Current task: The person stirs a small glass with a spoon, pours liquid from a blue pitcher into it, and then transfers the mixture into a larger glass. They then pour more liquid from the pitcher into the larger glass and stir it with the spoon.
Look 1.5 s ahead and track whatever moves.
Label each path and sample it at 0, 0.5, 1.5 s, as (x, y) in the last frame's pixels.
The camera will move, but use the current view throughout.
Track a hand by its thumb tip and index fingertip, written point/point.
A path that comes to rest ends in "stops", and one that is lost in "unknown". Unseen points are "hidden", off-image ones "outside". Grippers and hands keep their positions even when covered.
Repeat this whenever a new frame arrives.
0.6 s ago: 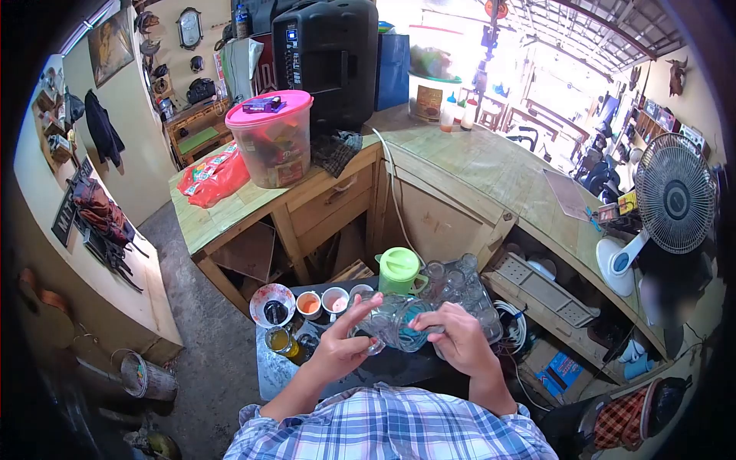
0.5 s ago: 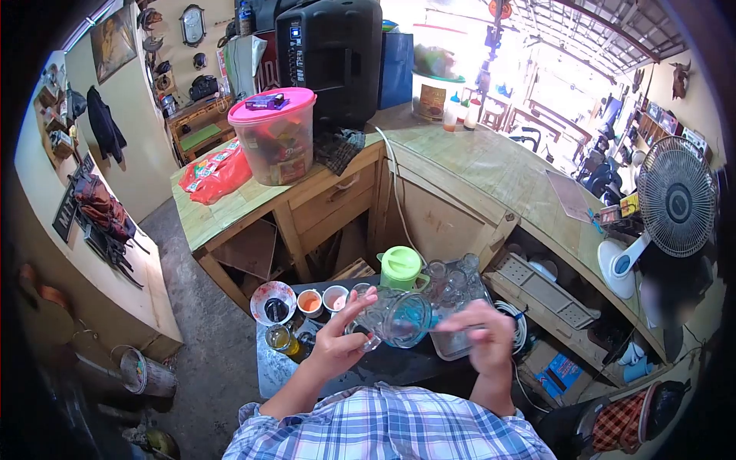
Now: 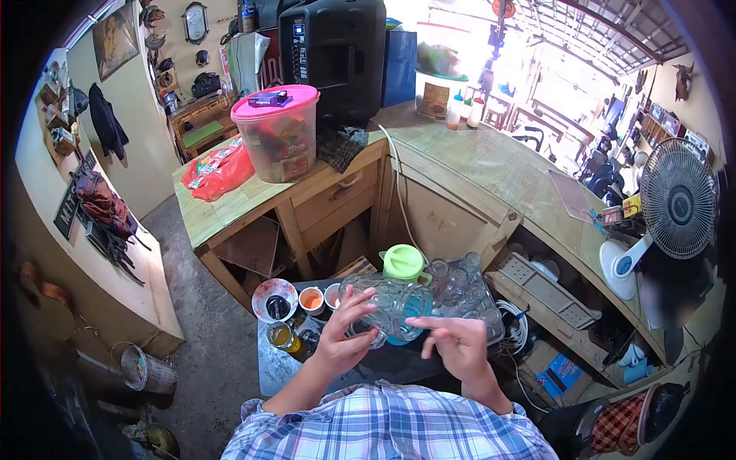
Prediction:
clear glass mug: (384, 306) (372, 300) (389, 325)
left hand: (376, 332)/(374, 337) (367, 324)/(366, 332) (381, 351)/(363, 344)
right hand: (442, 325)/(419, 329) (478, 305)/(438, 312) (423, 316)/(416, 308)

